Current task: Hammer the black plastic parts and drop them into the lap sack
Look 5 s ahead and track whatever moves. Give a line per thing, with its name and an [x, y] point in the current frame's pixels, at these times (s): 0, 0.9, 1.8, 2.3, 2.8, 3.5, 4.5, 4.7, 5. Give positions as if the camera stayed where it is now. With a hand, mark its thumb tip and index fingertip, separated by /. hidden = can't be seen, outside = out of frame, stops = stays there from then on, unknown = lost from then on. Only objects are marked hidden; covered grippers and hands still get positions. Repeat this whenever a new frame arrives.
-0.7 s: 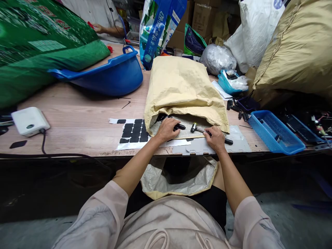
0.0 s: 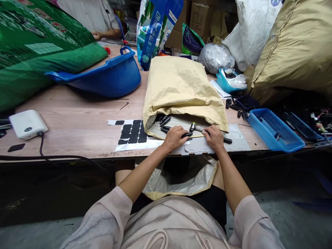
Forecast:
small hammer with black handle: [210, 133] [206, 144] [208, 132] [208, 133] [209, 133] [209, 132] [201, 140] [200, 143] [206, 131]
black plastic part: [166, 131] [166, 131] [166, 131] [166, 131] [166, 131] [182, 133] stops
left hand: [187, 137]/[189, 134] [188, 137]/[188, 135] [189, 141]/[189, 139] [186, 179]/[188, 172] [205, 149]/[209, 135] [184, 136]/[183, 133] stops
right hand: [204, 131]/[203, 131] [203, 140]/[200, 136] [203, 128]/[201, 127] [203, 129]/[201, 128] [203, 129]/[201, 127] [202, 130]/[201, 127] [196, 137]/[192, 135] [195, 137]/[191, 136] [200, 127]/[197, 125]

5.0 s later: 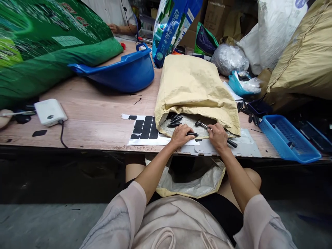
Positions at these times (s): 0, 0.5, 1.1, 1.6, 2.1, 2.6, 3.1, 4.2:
small hammer with black handle: [215, 133] [214, 130] [214, 130] [214, 130] [216, 138] [215, 142] [218, 134] [216, 132]
black plastic part: [191, 133] [203, 178] hidden hidden hidden hidden hidden hidden
black plastic part: [174, 125] [174, 125] [174, 125] [188, 131] [192, 132] [193, 131] [192, 132] hidden
left hand: [193, 136]/[193, 133] [203, 181]/[203, 178] [187, 140]/[188, 139] [189, 133]/[190, 131] [194, 135]/[194, 132] [195, 135]/[194, 132] [195, 135]/[195, 132] [192, 174]/[197, 167]
right hand: [209, 128]/[207, 127] [209, 127]/[207, 125] [208, 127]/[208, 125] [208, 126]/[207, 125] [212, 132]/[209, 130] [209, 136]/[206, 132] [212, 129]/[209, 126] [210, 128]/[209, 126]

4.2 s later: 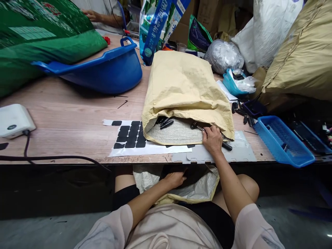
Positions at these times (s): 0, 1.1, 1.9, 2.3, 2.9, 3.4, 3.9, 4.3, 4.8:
small hammer with black handle: [210, 136] [211, 136] [207, 147] [206, 144] [212, 136] stops
black plastic part: [167, 124] [185, 136] [184, 135] [186, 134] [185, 136] [195, 170] hidden hidden hidden
left hand: [185, 180]/[191, 172] [187, 138]/[187, 135] [187, 137]/[187, 135] [188, 137]/[187, 135] [187, 138]/[186, 136] [198, 173]/[198, 172] [187, 184]/[190, 177] [171, 124]/[169, 121] [167, 122]/[166, 120]
right hand: [204, 131]/[203, 129] [204, 131]/[203, 130] [203, 140]/[199, 136] [200, 138]/[197, 134] [205, 132]/[204, 129] stops

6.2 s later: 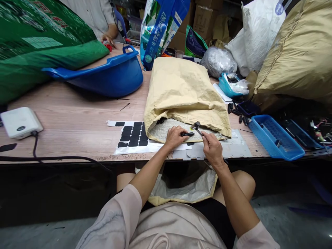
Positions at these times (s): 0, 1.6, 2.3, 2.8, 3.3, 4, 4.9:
small hammer with black handle: [207, 141] [209, 134] [210, 133] [210, 133] [210, 135] [210, 135] [209, 143]
black plastic part: hidden hidden hidden hidden hidden [179, 130] [189, 134]
right hand: [203, 137]/[199, 132] [204, 129]/[201, 128] [204, 131]/[202, 129] [205, 131]/[202, 129] [204, 130]/[202, 128] [204, 131]/[203, 128] [204, 137]/[200, 131]

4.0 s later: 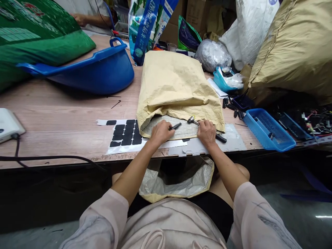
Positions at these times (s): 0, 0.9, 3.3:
small hammer with black handle: [206, 130] [205, 138] [206, 133]
black plastic part: [175, 127] [185, 130] hidden
left hand: [172, 129]/[171, 129] [183, 133]/[183, 131] [180, 177]/[182, 172]

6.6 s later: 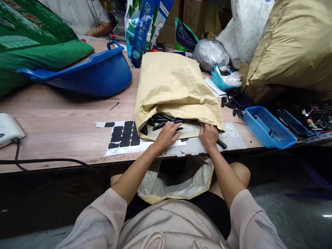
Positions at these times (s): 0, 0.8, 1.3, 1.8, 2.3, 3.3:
small hammer with black handle: [209, 132] [210, 134] [199, 142] [193, 143] [208, 134] [207, 134]
black plastic part: [176, 129] [180, 132] [181, 132] [179, 132] [183, 135] hidden
left hand: [178, 133]/[182, 125] [179, 134]/[179, 131] [180, 134]/[181, 131] [181, 135]/[181, 132] [182, 139]/[184, 137] [162, 127]/[162, 125]
right hand: [203, 127]/[204, 126] [203, 128]/[201, 125] [195, 138]/[190, 131] [191, 139]/[186, 132] [203, 130]/[200, 126] [201, 130]/[199, 126]

